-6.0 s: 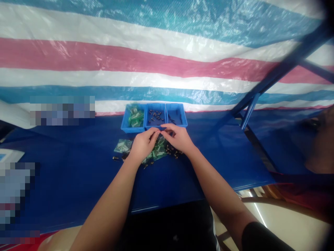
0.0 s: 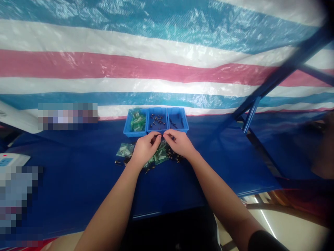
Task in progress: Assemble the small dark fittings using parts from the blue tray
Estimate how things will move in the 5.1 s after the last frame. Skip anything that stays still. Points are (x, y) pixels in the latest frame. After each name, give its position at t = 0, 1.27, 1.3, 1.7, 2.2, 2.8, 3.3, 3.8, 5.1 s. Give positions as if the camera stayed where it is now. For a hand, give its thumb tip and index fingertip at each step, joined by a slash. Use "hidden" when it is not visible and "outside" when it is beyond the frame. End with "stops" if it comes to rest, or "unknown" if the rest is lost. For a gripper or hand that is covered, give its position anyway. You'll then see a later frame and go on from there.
small dark fitting: (162, 135) (162, 135) (162, 135) (162, 134) (177, 124) hidden hidden hidden hidden
small dark fitting: hidden hidden hidden hidden hidden hidden (169, 144) (165, 136) (161, 135)
right hand: (165, 136)/(163, 137) (165, 135)/(163, 137) (165, 135)/(163, 137) (166, 135)/(163, 136) (180, 124)/(178, 123) (174, 144)/(172, 144) (172, 146)/(169, 144) (169, 138)/(168, 137) (163, 136)/(162, 133)

